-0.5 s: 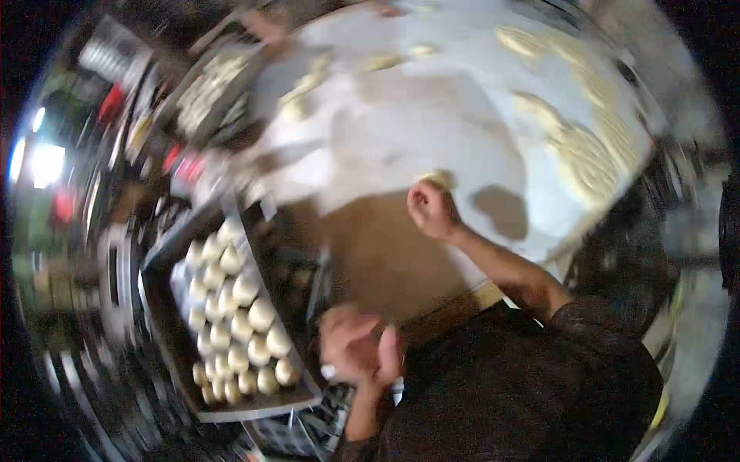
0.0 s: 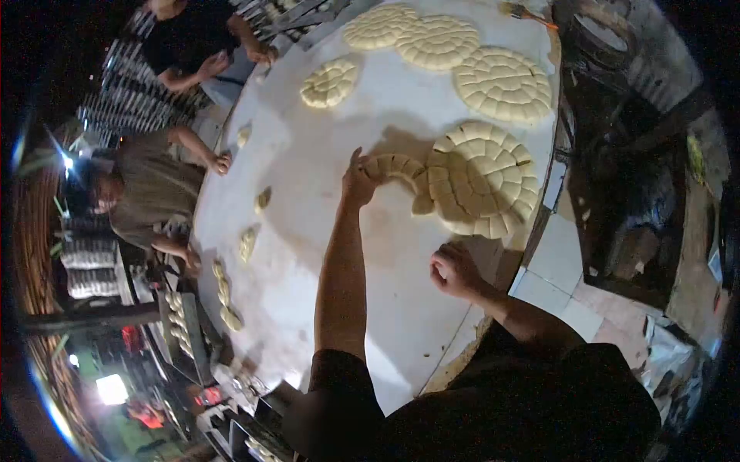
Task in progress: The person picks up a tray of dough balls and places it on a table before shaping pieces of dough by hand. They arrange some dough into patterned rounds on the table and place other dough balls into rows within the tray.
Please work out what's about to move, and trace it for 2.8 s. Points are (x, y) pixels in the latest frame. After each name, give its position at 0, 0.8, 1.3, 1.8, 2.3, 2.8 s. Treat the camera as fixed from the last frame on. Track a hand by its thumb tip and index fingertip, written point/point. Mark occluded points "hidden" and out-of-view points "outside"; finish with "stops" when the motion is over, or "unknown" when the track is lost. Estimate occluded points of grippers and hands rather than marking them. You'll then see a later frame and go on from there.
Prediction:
small dough piece: (371, 169) (361, 392) hidden hidden hidden (348, 461)
small dough piece: hidden (378, 365) hidden hidden hidden (401, 285)
left hand: (386, 178)/(360, 150) (361, 389)/(353, 387) (353, 392)/(336, 394) (349, 386)/(342, 382) (335, 397)/(330, 396) outside/(337, 457)
right hand: (436, 267)/(438, 265) (373, 370)/(376, 351) (415, 301)/(421, 292) (402, 279)/(400, 273) (376, 262)/(377, 260) (381, 282)/(388, 284)

